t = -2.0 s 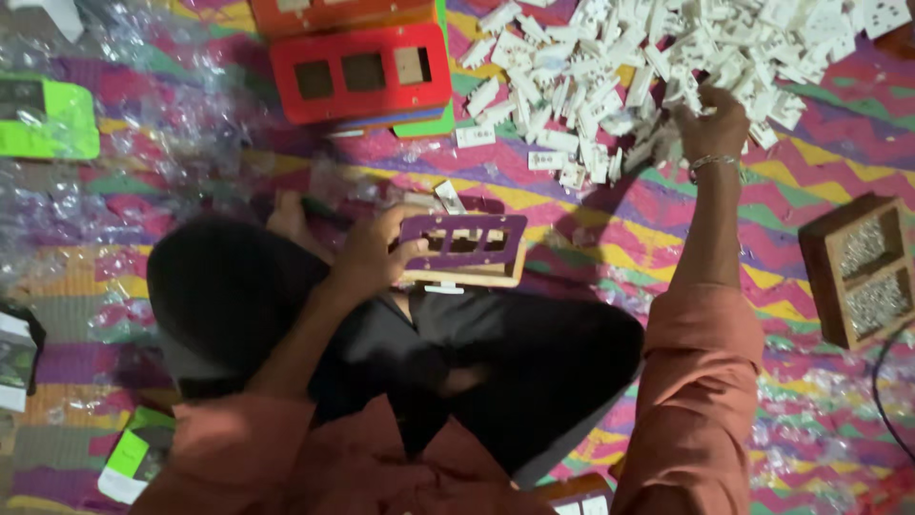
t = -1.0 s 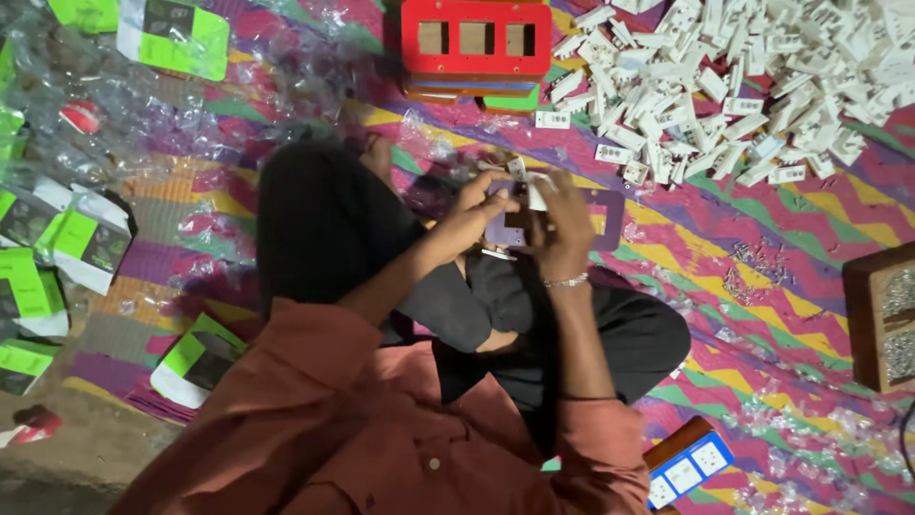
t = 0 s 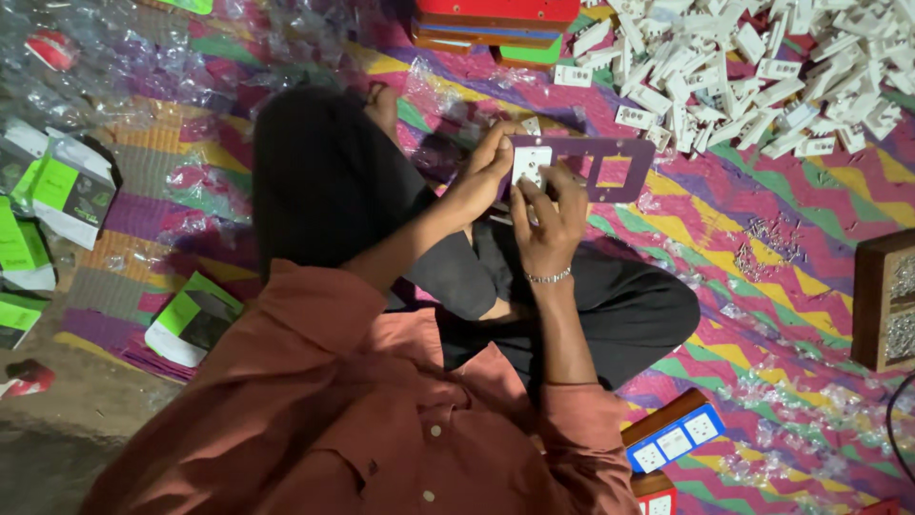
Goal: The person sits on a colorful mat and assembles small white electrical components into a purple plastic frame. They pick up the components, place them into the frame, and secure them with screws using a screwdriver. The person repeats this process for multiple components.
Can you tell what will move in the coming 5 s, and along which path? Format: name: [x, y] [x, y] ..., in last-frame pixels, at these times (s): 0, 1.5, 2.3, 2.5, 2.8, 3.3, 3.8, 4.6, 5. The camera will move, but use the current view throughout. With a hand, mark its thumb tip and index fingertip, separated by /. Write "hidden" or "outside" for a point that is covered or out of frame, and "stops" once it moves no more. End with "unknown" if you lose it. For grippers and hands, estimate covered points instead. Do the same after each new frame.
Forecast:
purple three-slot faceplate: [578, 169] [558, 168] [572, 183] [576, 185] [576, 189] [578, 188] [574, 181] [563, 186] [519, 230]
white square socket module: [532, 167] [521, 168] [534, 178] [536, 178] [538, 181] [538, 182] [542, 176] [534, 181] [499, 178]
left hand: [510, 139]/[525, 140] [520, 171]/[518, 133] [537, 182]/[542, 155] [535, 177]/[543, 156] [535, 174]/[542, 147] [538, 174]/[545, 153] [538, 174]/[543, 149] [530, 180]/[527, 152] [498, 166]/[500, 151]
right hand: [515, 192]/[526, 180] [752, 238]/[754, 235] [554, 174]/[559, 172] [550, 173]/[557, 165] [556, 176]/[564, 174] [552, 175]/[559, 171] [547, 183]/[556, 181] [553, 180]/[563, 170] [655, 214]/[659, 211]

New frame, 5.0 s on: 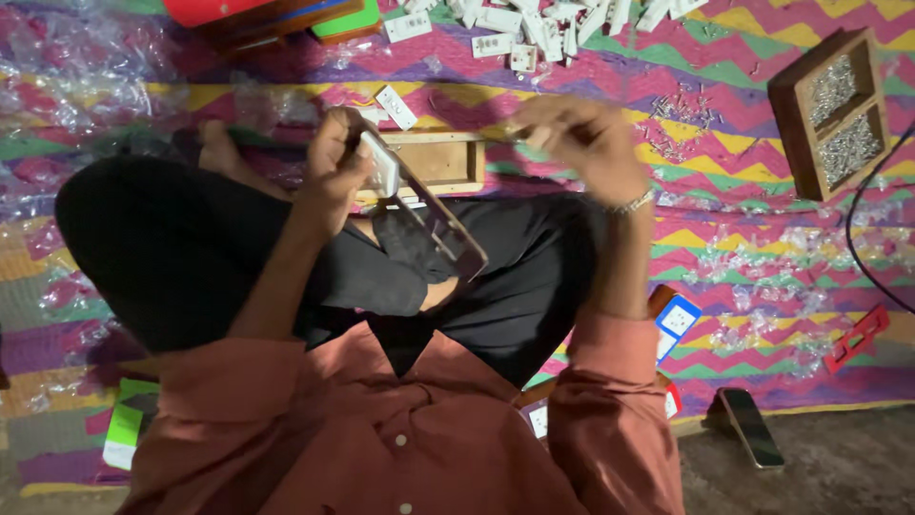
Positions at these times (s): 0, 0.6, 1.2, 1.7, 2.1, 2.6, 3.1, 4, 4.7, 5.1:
purple three-slot faceplate: [422, 207] [350, 189] [399, 218] [432, 225] [430, 219] [434, 232] [446, 231] [436, 234] [431, 242] [439, 234]
white square socket module: [377, 163] [368, 159] [405, 179] [414, 180] [412, 175] [419, 182] [430, 190] [423, 201] stops
left hand: [371, 152]/[366, 135] [346, 141]/[379, 122] [384, 161]/[421, 123] [408, 156]/[420, 129] [410, 160]/[421, 133] [419, 171]/[430, 134] [429, 179]/[435, 135] [416, 177]/[425, 135] [407, 180]/[418, 136] [412, 172]/[419, 135]
right hand: [542, 141]/[544, 136] [663, 113]/[669, 114] [531, 131]/[534, 121] [427, 170]/[423, 148] [433, 175]/[428, 159] [434, 168]/[432, 165] [447, 150]/[439, 166] [440, 158]/[433, 170] [433, 165]/[438, 168] [437, 150]/[438, 159]

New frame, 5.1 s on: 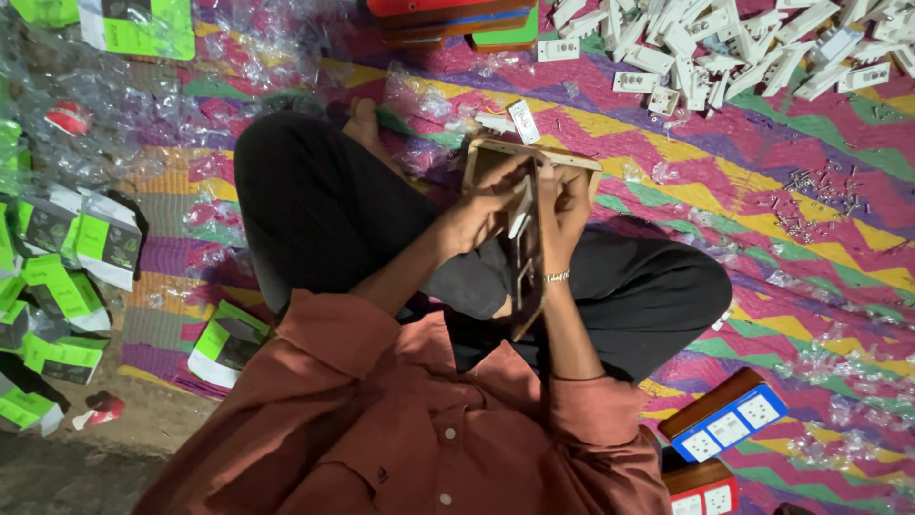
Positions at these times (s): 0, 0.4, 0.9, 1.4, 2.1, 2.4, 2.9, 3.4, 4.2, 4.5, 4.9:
purple three-slot faceplate: [528, 252] [520, 248] [520, 253] [500, 227] [508, 211] [544, 170] [570, 148] [535, 110] [553, 112] stops
white square socket module: [519, 219] [515, 214] [516, 218] [513, 202] [511, 197] [498, 165] [533, 199] [516, 167] [527, 169] [528, 169] [520, 173]
left hand: [519, 186]/[534, 154] [512, 196]/[536, 153] [512, 198]/[534, 161] [502, 195]/[538, 166] [510, 196]/[529, 162] [485, 162]/[499, 143] [531, 198]/[538, 173] [518, 164]/[521, 131] [534, 174]/[534, 144] [535, 174]/[534, 147] [531, 181]/[527, 149]
right hand: [549, 172]/[548, 180] [540, 174]/[544, 180] [542, 174]/[547, 175] [533, 183]/[539, 177] [535, 178]/[548, 173] [585, 188]/[548, 162] [568, 196]/[571, 185] [776, 205]/[783, 201] [569, 181]/[571, 187] [549, 176]/[558, 183] [541, 180]/[543, 183]

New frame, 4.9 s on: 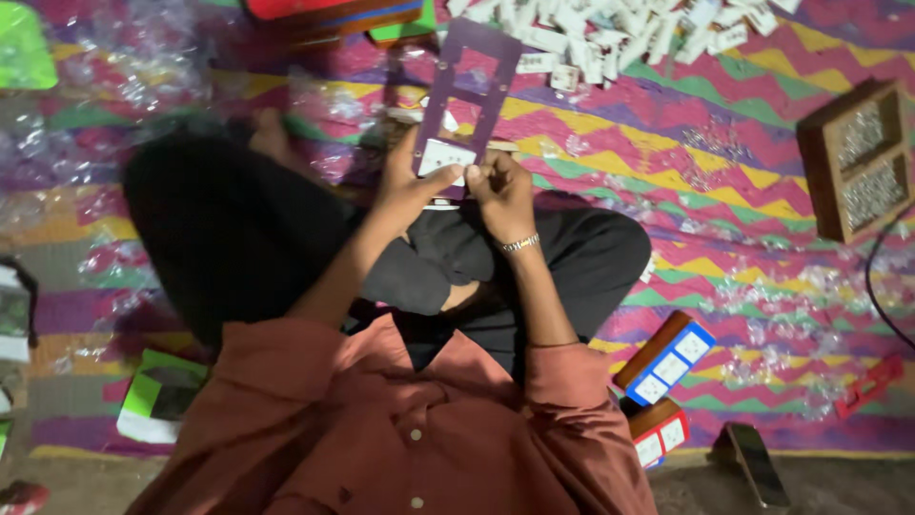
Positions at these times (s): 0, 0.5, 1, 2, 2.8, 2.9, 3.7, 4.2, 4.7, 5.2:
purple three-slot faceplate: [465, 103] [456, 108] [446, 108] [457, 105] [461, 108] [457, 106] [461, 108] [472, 129] [474, 122] [467, 111]
white square socket module: [446, 162] [441, 159] [438, 163] [449, 159] [454, 161] [450, 160] [454, 164] [462, 177] [461, 173] [457, 167]
left hand: [458, 168]/[448, 137] [454, 167]/[438, 117] [444, 169]/[446, 118] [446, 169]/[453, 131] [451, 174]/[458, 126] [450, 170]/[455, 124] [453, 173]/[463, 134] [448, 193]/[465, 143] [454, 183]/[467, 143] [452, 175]/[459, 135]
right hand: [468, 167]/[470, 169] [458, 173]/[457, 165] [680, 145]/[684, 140] [466, 160]/[467, 159] [473, 172]/[472, 169] [470, 175]/[470, 171] [469, 181]/[471, 169] [468, 197]/[474, 185] [482, 186]/[484, 180] [475, 178]/[478, 175]

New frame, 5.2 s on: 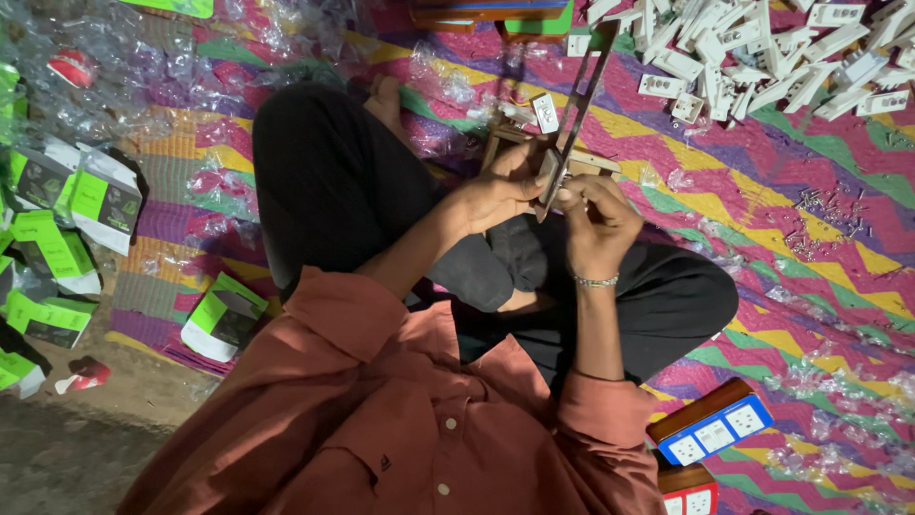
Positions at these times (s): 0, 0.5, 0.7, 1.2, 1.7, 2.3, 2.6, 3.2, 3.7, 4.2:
purple three-slot faceplate: [576, 120] [574, 117] [573, 118] [581, 126] [577, 117] [642, 172] [541, 88] [551, 89] [569, 115] [568, 112]
white square socket module: [549, 175] [550, 172] [547, 171] [552, 177] [549, 171] [577, 203] [519, 149] [531, 150] [545, 171] [544, 170]
left hand: [543, 181]/[559, 143] [547, 180]/[563, 132] [540, 183]/[558, 140] [543, 188]/[564, 147] [545, 179]/[562, 147] [581, 222]/[596, 158] [516, 153]/[528, 108] [524, 154]/[538, 116] [535, 173]/[549, 141] [534, 174]/[549, 139]
right hand: [566, 190]/[571, 187] [563, 179]/[566, 181] [559, 187]/[567, 183] [559, 190]/[568, 188] [567, 177]/[565, 176] [583, 162]/[568, 147] [611, 167]/[598, 161] [597, 168]/[596, 168] [561, 175]/[564, 168] [554, 186]/[560, 175]

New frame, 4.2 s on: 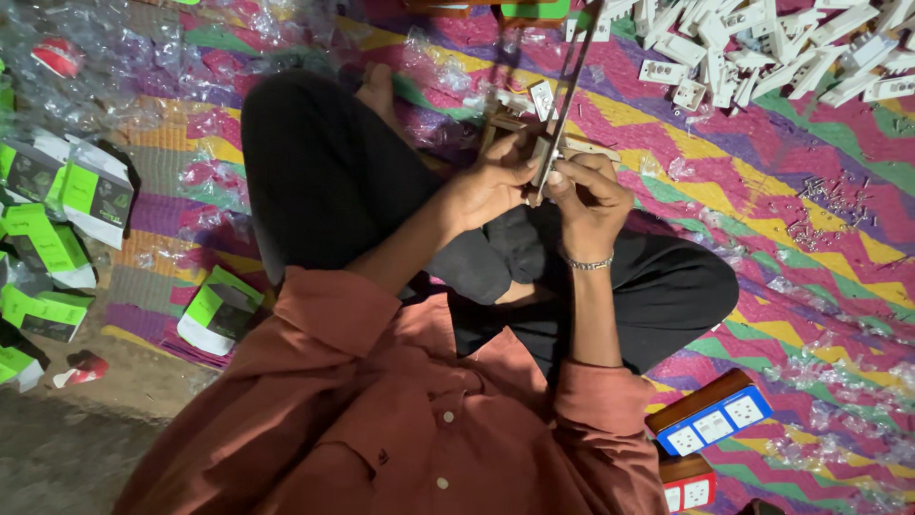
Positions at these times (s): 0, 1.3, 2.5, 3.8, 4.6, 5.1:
purple three-slot faceplate: [566, 100] [552, 116] [543, 134] [553, 105] [571, 123] [577, 161]
white square socket module: [542, 160] [542, 157] [535, 162] [520, 145] [529, 144] [548, 176]
narrow white switch module: hidden hidden hidden hidden [673, 130] [569, 197]
left hand: [532, 165]/[547, 128] [525, 164]/[542, 134] [526, 160]/[540, 145] [556, 175]/[526, 88] [537, 170]/[537, 86] [532, 174]/[584, 144]
right hand: [552, 177]/[558, 165] [558, 150]/[552, 145] [550, 159]/[549, 143] [581, 135]/[586, 124] [664, 136]/[666, 120] [587, 198]/[573, 178]

